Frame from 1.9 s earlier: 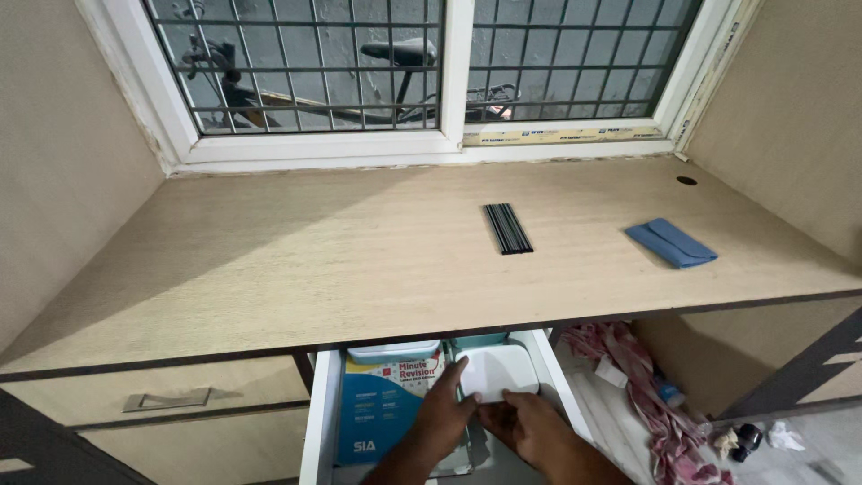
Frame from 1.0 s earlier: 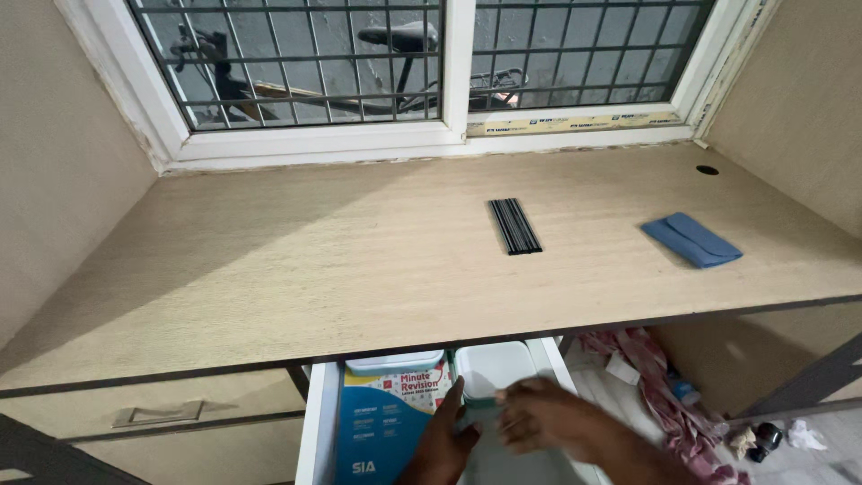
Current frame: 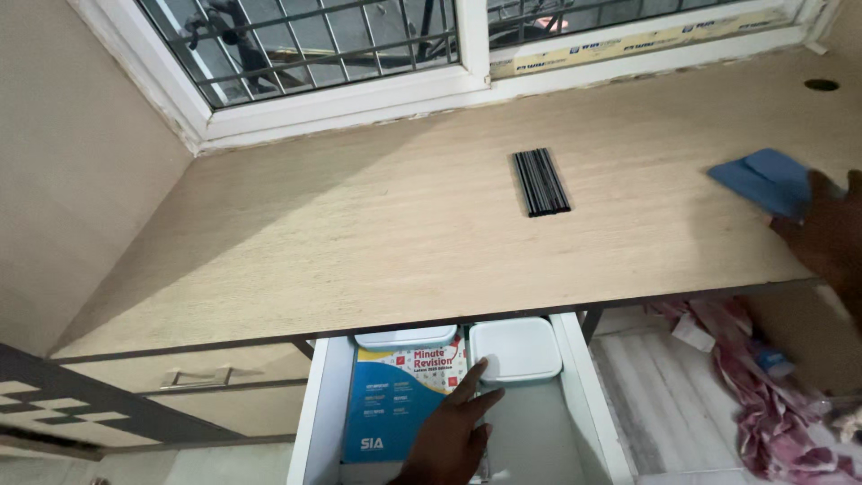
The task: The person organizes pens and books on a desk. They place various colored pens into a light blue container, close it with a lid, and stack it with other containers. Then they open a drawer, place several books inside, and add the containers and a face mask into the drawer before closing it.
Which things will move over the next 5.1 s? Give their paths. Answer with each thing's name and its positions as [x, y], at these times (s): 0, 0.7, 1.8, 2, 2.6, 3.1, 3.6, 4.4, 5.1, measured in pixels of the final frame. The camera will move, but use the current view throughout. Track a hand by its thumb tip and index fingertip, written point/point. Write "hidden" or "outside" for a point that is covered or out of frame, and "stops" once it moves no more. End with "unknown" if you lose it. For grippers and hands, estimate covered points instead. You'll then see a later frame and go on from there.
blue fabric pouch: [774, 185] [769, 197] [391, 414] [375, 427] [398, 407] [400, 395] [371, 383] stops
bunch of black pencils: [541, 182] [541, 182] [541, 182] [541, 182] [541, 182] [541, 182] [541, 182] [530, 191] [479, 263]
left hand: [488, 433]/[502, 396] [479, 429]/[499, 400] [350, 374]/[400, 380] [368, 399]/[375, 371] [378, 391]/[369, 345] [389, 395]/[375, 350] [418, 348]/[410, 306] [433, 362]/[415, 298] [423, 365]/[406, 311]
right hand: [773, 220]/[815, 179] [759, 222]/[785, 188] [450, 423]/[424, 393] [428, 450]/[403, 410] [413, 433]/[423, 399] [427, 414]/[420, 381] [534, 229]/[534, 226] [515, 213]/[530, 185] [454, 300]/[476, 260]

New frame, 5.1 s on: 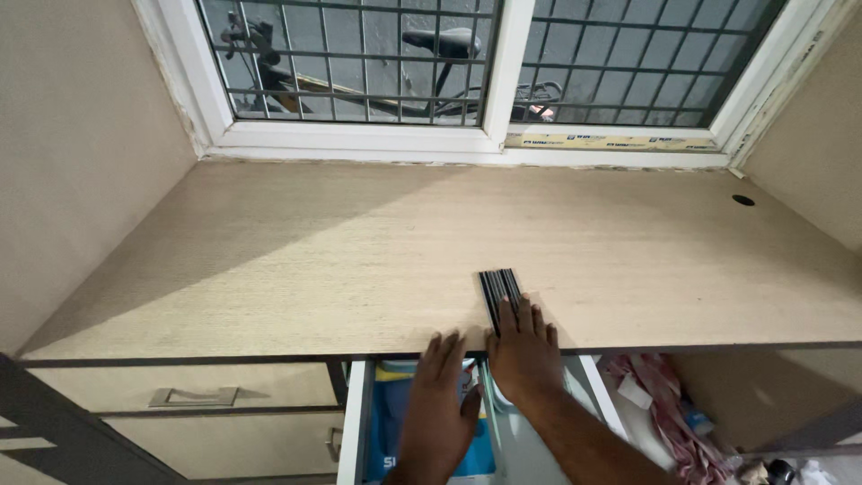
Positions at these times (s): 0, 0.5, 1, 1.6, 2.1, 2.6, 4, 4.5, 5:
bunch of black pencils: [505, 302] [510, 319] [507, 322] [513, 331] [510, 335] [508, 340] [553, 472] [560, 480] outside
left hand: [477, 389]/[463, 337] [495, 351]/[506, 367] [510, 344]/[524, 351] [524, 361]/[541, 373] [527, 365]/[542, 382] [524, 368]/[536, 386] [549, 409]/[531, 375] [555, 431]/[553, 419] [566, 438]/[554, 449]
right hand: [489, 333]/[508, 298] [538, 328]/[547, 304] [523, 336]/[526, 317] [535, 347]/[542, 344] [520, 341]/[529, 342] [497, 338]/[511, 352] outside outside/[573, 482] [582, 432]/[575, 430]

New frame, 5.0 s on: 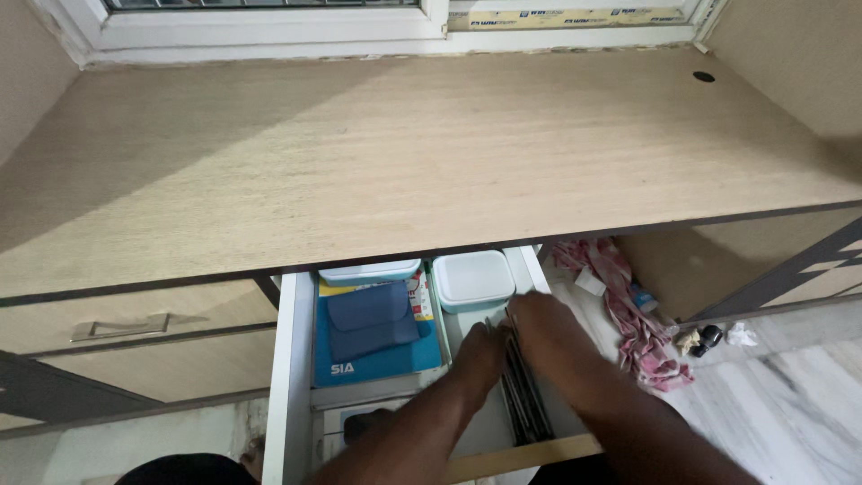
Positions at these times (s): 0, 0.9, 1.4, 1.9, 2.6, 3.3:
bunch of black pencils: [521, 387] [518, 384] [517, 374] [511, 362] hidden hidden
white drawer with wooden front: [428, 366] [428, 366] [428, 366] [428, 366] [414, 305] [404, 281]
left hand: [508, 328]/[500, 339] [514, 352]/[504, 325] [494, 359]/[495, 323] [505, 349]/[503, 310] [375, 328]/[357, 247] [365, 271]/[359, 219]
right hand: [521, 320]/[515, 319] [534, 356]/[523, 340] [515, 444]/[499, 423] [509, 438]/[496, 402] [460, 317]/[456, 249] [449, 267]/[457, 210]

